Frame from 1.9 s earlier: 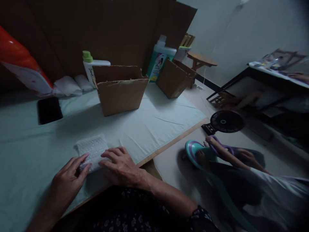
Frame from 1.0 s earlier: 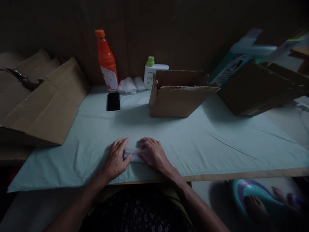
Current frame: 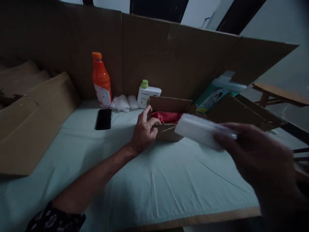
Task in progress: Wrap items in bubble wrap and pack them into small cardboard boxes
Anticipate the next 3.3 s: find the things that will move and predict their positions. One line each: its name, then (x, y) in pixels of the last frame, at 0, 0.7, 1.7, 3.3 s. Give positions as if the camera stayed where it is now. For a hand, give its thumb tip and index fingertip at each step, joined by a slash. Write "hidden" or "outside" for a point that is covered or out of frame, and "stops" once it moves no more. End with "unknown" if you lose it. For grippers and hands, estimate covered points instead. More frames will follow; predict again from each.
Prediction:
bubble wrap sheet: (200, 132) hidden (154, 148) hidden
small cardboard box with red packet: (169, 119) (173, 119) (178, 143) (68, 101)
left hand: (154, 126)/(160, 123) (151, 130)/(156, 123) (152, 173)/(144, 147) unknown

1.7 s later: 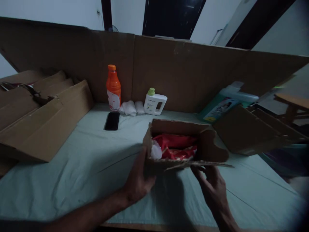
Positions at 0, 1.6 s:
small cardboard box with red packet: (180, 148) (86, 104)
right hand: (192, 164)/(195, 161) (99, 141)/(95, 134)

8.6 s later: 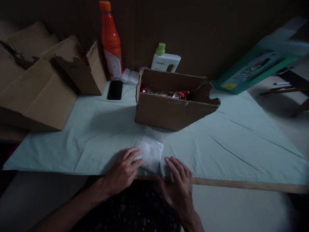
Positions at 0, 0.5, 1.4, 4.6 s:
left hand: (134, 165)/(145, 161) (138, 162)/(146, 161) (141, 152)/(146, 145) (149, 106)/(161, 99)
right hand: (158, 172)/(162, 158) (158, 166)/(154, 165) (157, 167)/(154, 160) (195, 108)/(186, 109)

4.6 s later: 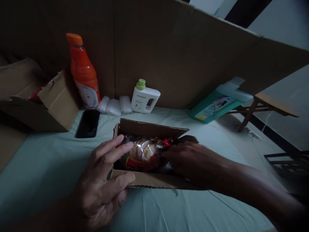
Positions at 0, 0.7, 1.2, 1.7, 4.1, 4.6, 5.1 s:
small cardboard box with red packet: (43, 100) (43, 100) (43, 100) (43, 100) hidden (24, 85) (24, 85)
small cardboard box with cookie packet: (151, 158) (174, 141) (51, 171) (0, 156) hidden outside outside
left hand: (120, 181)/(136, 177) (140, 172)/(137, 143) outside/(18, 225) (26, 223)/(2, 211) unknown
right hand: (176, 163)/(167, 163) (183, 166)/(184, 163) (85, 172)/(87, 158) unknown

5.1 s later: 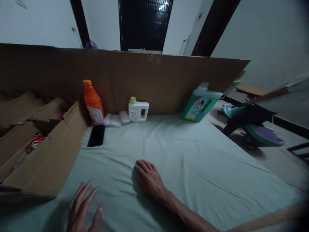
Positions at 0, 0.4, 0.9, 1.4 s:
left hand: (104, 198)/(106, 185) (132, 157)/(132, 149) (99, 214)/(99, 194) outside
right hand: (139, 176)/(134, 167) (131, 198)/(126, 185) outside/(109, 222) (118, 226)/(108, 216)

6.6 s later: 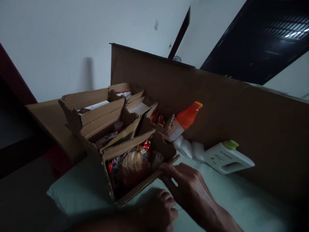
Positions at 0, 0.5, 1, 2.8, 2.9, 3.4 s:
small cardboard box with cookie packet: (138, 166) (138, 182) (135, 186) (181, 228) outside hidden
bubble wrap sheet: (157, 159) (157, 159) hidden hidden hidden (220, 148)
right hand: (164, 170)/(159, 171) (197, 197)/(193, 175) (179, 190)/(173, 173) outside outside (249, 165)/(248, 156)

